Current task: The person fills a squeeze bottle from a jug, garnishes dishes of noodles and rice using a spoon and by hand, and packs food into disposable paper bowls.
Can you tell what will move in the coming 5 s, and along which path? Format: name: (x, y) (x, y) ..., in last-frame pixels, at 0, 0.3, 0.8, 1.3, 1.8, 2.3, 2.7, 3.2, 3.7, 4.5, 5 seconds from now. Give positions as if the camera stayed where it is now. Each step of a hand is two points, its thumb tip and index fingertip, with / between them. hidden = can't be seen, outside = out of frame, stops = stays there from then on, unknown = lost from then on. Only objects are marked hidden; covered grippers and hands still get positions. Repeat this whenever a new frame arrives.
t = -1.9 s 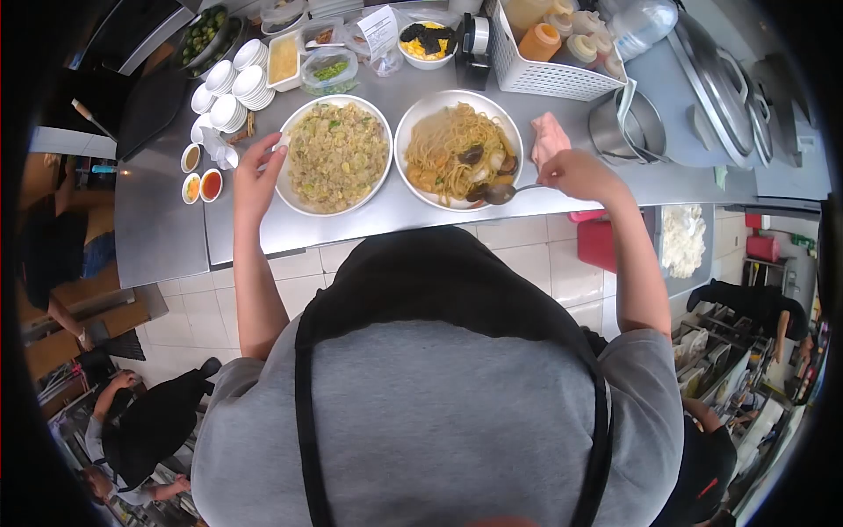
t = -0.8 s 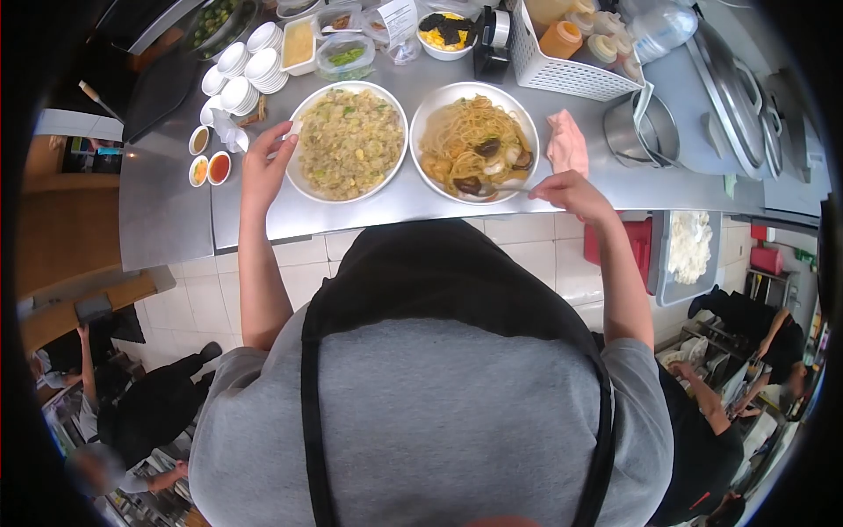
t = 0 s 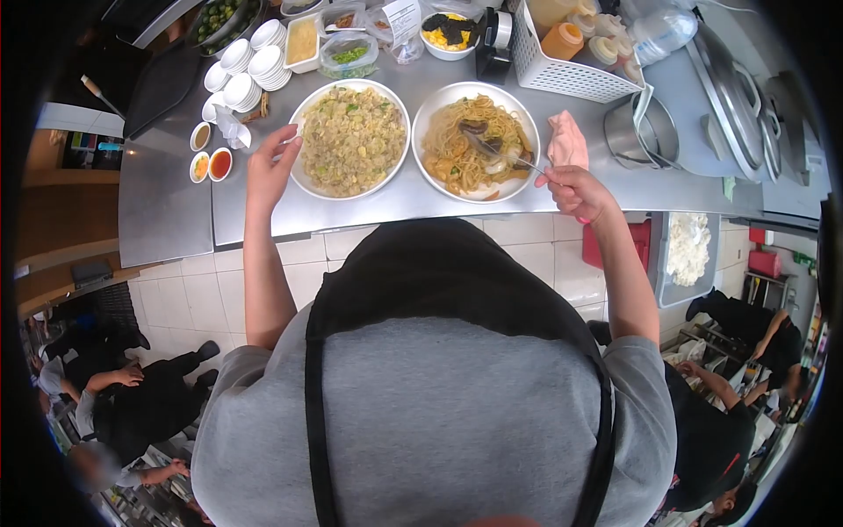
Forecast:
metal serving spoon: (503, 155) (509, 131) (497, 120) (498, 141) (498, 130) (554, 136) (533, 153) (535, 157) (526, 181) (512, 181) (539, 171)
left hand: (297, 137)/(294, 125) (299, 138)/(294, 125) (295, 141)/(290, 128) (310, 134)/(307, 120) (444, 106)/(466, 99) (455, 101)/(475, 96) (442, 113)/(452, 99) (421, 136)/(425, 121) (395, 135)/(401, 118) (382, 138)/(388, 123) (392, 134)/(396, 118)
right hand: (549, 165)/(540, 180) (550, 160)/(542, 166) (544, 150)/(528, 135) (534, 158)/(518, 145) (538, 141)/(527, 137) (586, 160)/(575, 149) (556, 186)/(553, 178) (547, 190)/(548, 186) (558, 203)/(547, 198) (558, 178)/(554, 175) (589, 185)/(582, 183)

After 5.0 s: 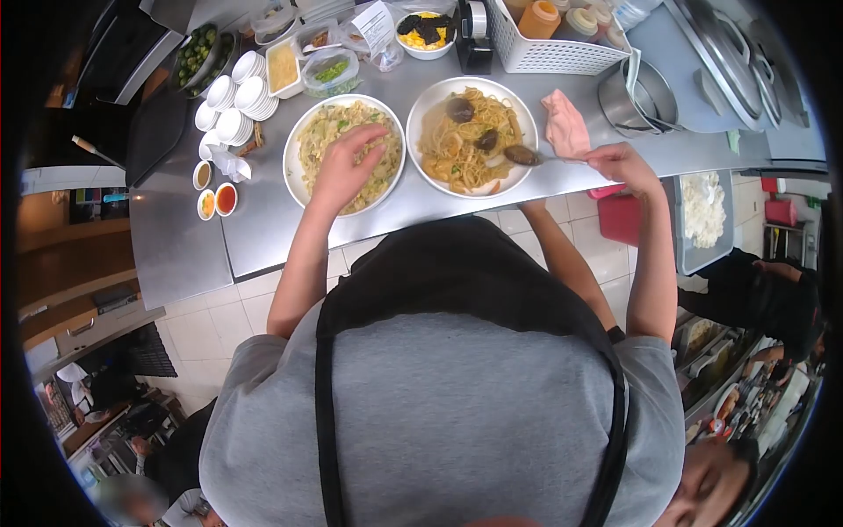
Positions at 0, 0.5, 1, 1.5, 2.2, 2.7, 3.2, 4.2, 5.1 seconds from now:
metal serving spoon: (539, 157) (506, 120) (508, 116) (516, 138) (526, 122) (529, 112) (522, 103) (521, 106) (535, 137)
right hand: (591, 163)/(584, 162) (546, 140)/(537, 132) (572, 146)/(560, 137) (569, 155)/(554, 148) (570, 144)/(556, 134) (572, 135)/(561, 129) (557, 124)/(549, 116) (572, 125)/(563, 117) (585, 155)/(575, 150)

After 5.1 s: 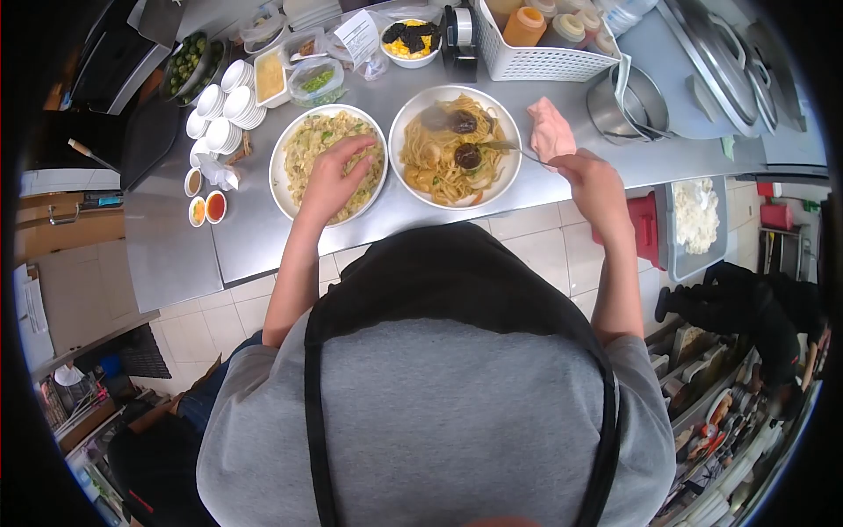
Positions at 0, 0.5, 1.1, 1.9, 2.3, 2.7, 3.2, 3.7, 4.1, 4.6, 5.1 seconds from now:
metal serving spoon: (514, 149) (513, 160) (492, 123) (637, 123) hidden hidden hidden hidden hidden hidden hidden
white plate of noodles with mushrooms: (454, 148) (454, 148) (454, 148) (454, 148) (454, 148) (454, 148) (454, 147) (471, 164) (471, 162) (464, 159) (454, 162)
pink cloth: (551, 132) (551, 132) (551, 132) (551, 132) (555, 135) (580, 126) (556, 126) (546, 96) (520, 83) (568, 146) (571, 142)
left hand: (370, 157)/(373, 137) (370, 157)/(373, 139) (374, 157)/(376, 140) (393, 153)/(397, 134) (558, 124)/(559, 98) (528, 105)/(511, 68) (391, 132)/(385, 127) (451, 105)/(452, 102) (450, 105)/(451, 102) (451, 99)/(446, 97) (404, 111)/(410, 110)
right hand: (565, 167)/(556, 161) (565, 170)/(555, 167) (551, 146)/(541, 140) (594, 100)/(594, 96) (570, 120)/(570, 116) (604, 112)/(603, 107) (596, 133)/(595, 132) (499, 90)/(497, 87) (487, 99)/(484, 97) (576, 119)/(579, 116) (566, 96)/(569, 101)

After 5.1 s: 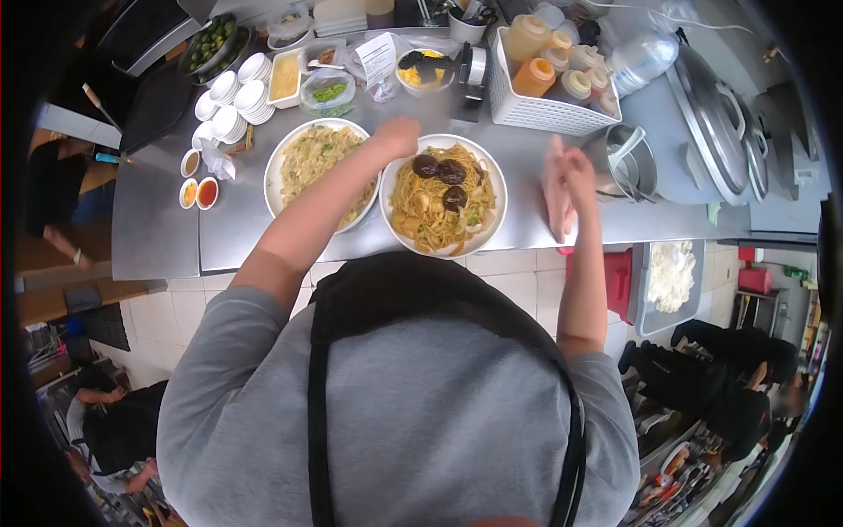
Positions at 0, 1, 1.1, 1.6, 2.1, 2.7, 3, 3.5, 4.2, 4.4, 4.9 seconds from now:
pink cloth: (557, 195) (541, 182) (545, 180) (547, 184) (543, 173) (532, 185) (536, 206) (545, 202) (540, 178) (539, 180) (521, 186)
left hand: (405, 139)/(411, 139) (403, 153)/(407, 148) (404, 151)/(407, 148) (403, 156)/(401, 150) (412, 151)/(415, 144) (406, 152)/(404, 152) (418, 140)/(418, 133) (468, 133)/(469, 132) (440, 119)/(445, 119) (436, 121)/(442, 120) (426, 131)/(433, 127)
right hand: (561, 150)/(563, 156) (501, 159)/(512, 163) (489, 150)/(499, 150) (504, 176)/(510, 175) (507, 179)/(501, 174) (521, 202)/(508, 191) (557, 210)/(545, 199) (570, 184)/(568, 178) (505, 182)/(506, 182) (508, 192)/(508, 195) (510, 183)/(508, 179)

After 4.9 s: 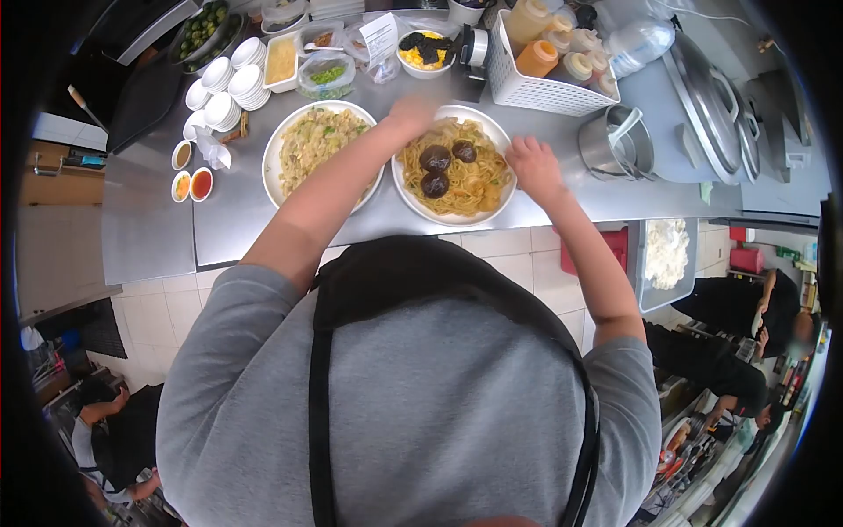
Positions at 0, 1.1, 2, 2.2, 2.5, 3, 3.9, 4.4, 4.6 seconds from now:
white plate of noodles with mushrooms: (454, 165) (462, 163) (460, 149) stops
pink cloth: (524, 165) (548, 186) (531, 189) (507, 217) (517, 213) (520, 207) (468, 232) (518, 203) (502, 215)
left hand: (431, 111)/(437, 107) (410, 144)/(406, 146) (408, 124)/(405, 113) (409, 123)/(405, 113) (408, 125)/(407, 118) (410, 124)/(410, 116) (363, 121)/(357, 105) (404, 190)/(410, 177) (418, 191)/(417, 185)
right hand: (516, 161)/(513, 157) (577, 183)/(572, 177) (513, 195)/(507, 189) (512, 209)/(504, 204) (518, 178)/(515, 167) (527, 194)/(516, 177) (474, 227)/(471, 218) (531, 180)/(535, 170) (517, 187)/(521, 179)

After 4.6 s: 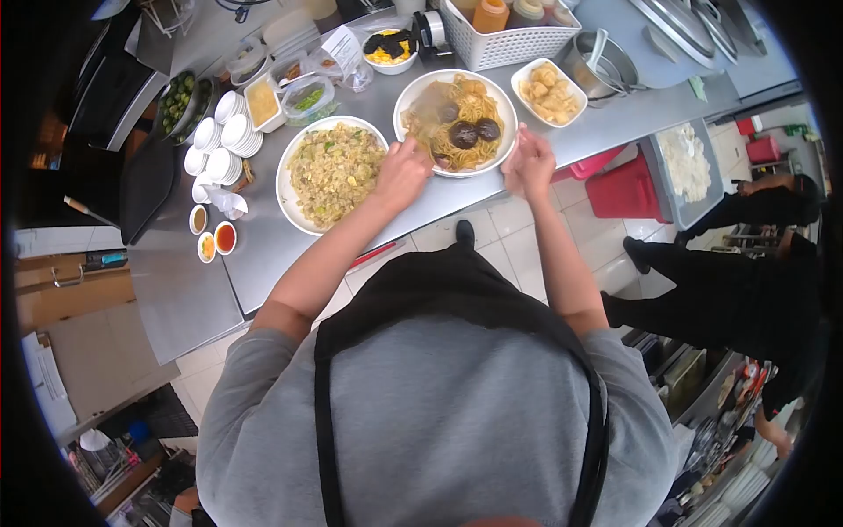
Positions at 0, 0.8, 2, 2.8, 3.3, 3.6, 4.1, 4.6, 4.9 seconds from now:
white plate of fried rice: (335, 175) (333, 176) (313, 259) (307, 239) (318, 185) stops
pink cloth: (518, 170) (598, 127) (374, 172) (359, 164) (362, 152) stops
left hand: (430, 170)/(428, 164) (410, 204)/(405, 192) (290, 318)/(287, 297) (276, 295)/(275, 276) (276, 226)/(277, 218) (267, 225)/(278, 225) stops
right hand: (521, 137)/(522, 129) (625, 118)/(630, 113) (357, 165)/(356, 129) (338, 145)/(331, 127) (304, 101)/(300, 102) (303, 105)/(301, 106) (302, 89)/(303, 87) (440, 84)/(439, 79) (450, 72)/(450, 71)

